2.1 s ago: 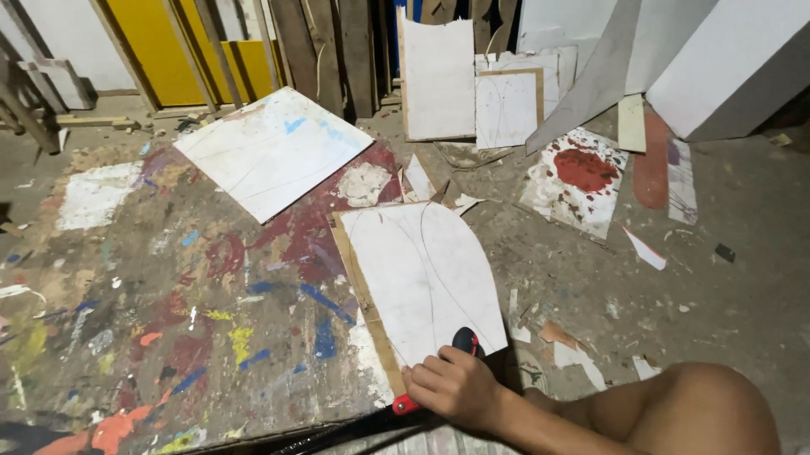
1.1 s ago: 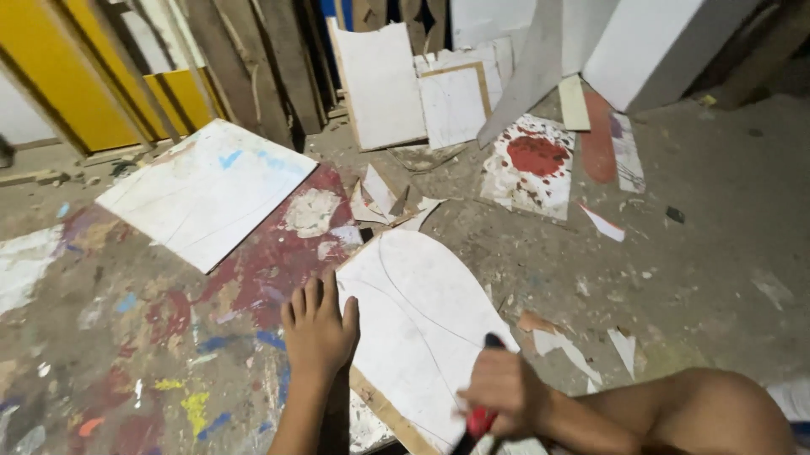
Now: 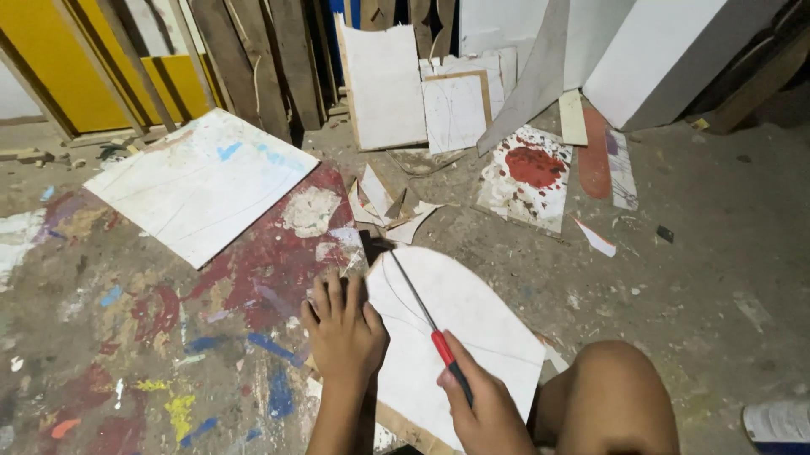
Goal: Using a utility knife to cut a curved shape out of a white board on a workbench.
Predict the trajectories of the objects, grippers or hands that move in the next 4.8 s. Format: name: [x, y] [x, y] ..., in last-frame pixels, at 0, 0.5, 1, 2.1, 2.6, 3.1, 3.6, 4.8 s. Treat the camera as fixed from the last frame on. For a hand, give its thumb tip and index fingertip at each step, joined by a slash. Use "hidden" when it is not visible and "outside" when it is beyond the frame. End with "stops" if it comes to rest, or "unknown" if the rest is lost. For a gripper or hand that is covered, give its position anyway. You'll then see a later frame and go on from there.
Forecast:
hand saw with red and black handle: [439, 341] [440, 360] [427, 361] [396, 355] [407, 350] [398, 333] [402, 341] [403, 360]
right hand: [446, 376]/[446, 334] [448, 390]/[448, 351] [435, 395]/[434, 353] [399, 383]/[405, 341] [407, 379]/[409, 338] [404, 379]/[409, 341] [405, 377]/[411, 338] [404, 398]/[410, 355]

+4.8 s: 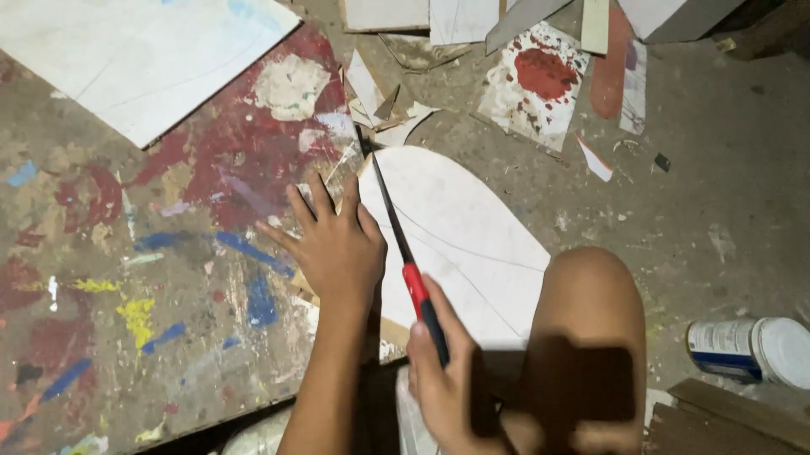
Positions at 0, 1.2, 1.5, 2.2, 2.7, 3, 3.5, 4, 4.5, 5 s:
hand saw with red and black handle: [411, 274] [401, 237] [411, 282] [429, 286] [410, 246] [410, 237] [395, 232] [448, 152] [453, 309] [430, 292]
right hand: [414, 316]/[416, 269] [410, 275]/[415, 233] [418, 316]/[422, 269] [436, 324]/[439, 273] [418, 280]/[420, 240] [416, 275]/[420, 232] [396, 270]/[400, 227] [447, 199]/[456, 166] [467, 362]/[467, 308] [439, 336]/[443, 282]

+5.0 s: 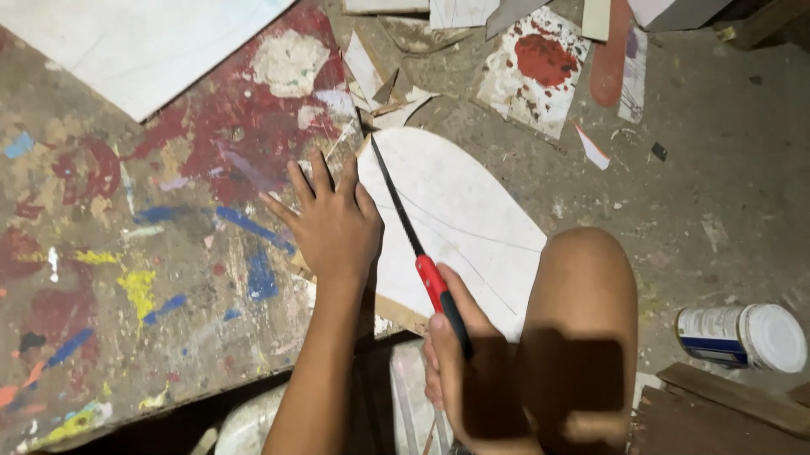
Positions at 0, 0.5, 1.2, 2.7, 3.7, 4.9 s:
hand saw with red and black handle: [425, 267] [405, 226] [399, 234] [402, 212] [419, 270] [423, 262]
right hand: [433, 308]/[437, 259] [411, 263]/[418, 223] [409, 278]/[419, 230] [409, 257]/[413, 218] [422, 300]/[419, 254] [429, 290]/[435, 250]

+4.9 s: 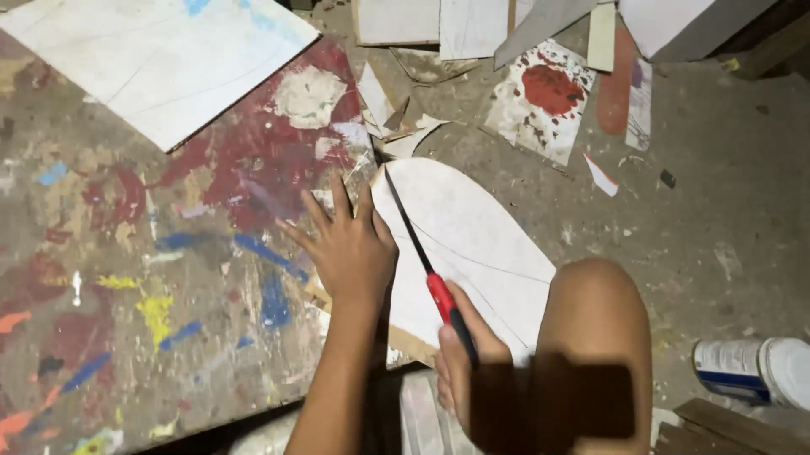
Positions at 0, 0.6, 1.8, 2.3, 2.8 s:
hand saw with red and black handle: [435, 283] [414, 236] [525, 130] [502, 254] [469, 302]
right hand: [441, 311]/[447, 271] [418, 258]/[421, 225] [544, 163]/[537, 138] [524, 292]/[527, 247] [495, 345]/[472, 299]

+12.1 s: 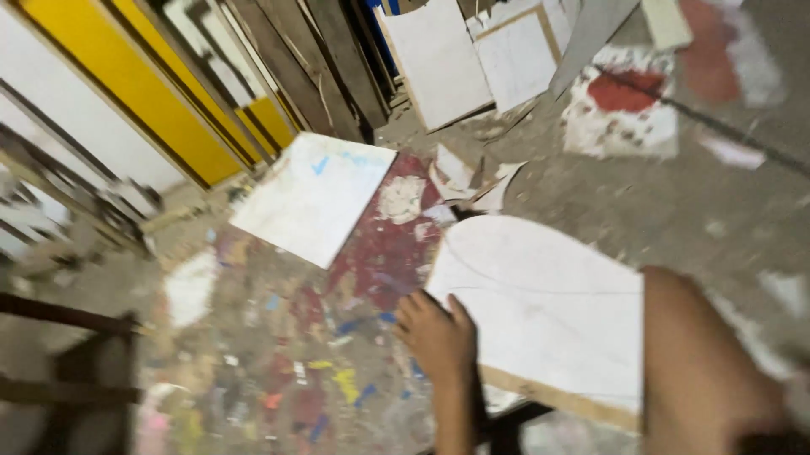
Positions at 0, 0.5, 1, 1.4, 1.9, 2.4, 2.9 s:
hand saw with red and black handle: hidden hidden outside [754, 278] [566, 319] [535, 321] [530, 315]
white board with rounded end and pencil curves: [538, 316] [533, 315] [522, 309] [530, 311] [532, 312] [533, 307] [528, 305]
left hand: [451, 300]/[428, 302] [446, 299]/[429, 304] [479, 298]/[424, 279] [484, 293]/[441, 280] [476, 286]/[434, 264] [467, 287]/[449, 255] [467, 284]/[449, 255]

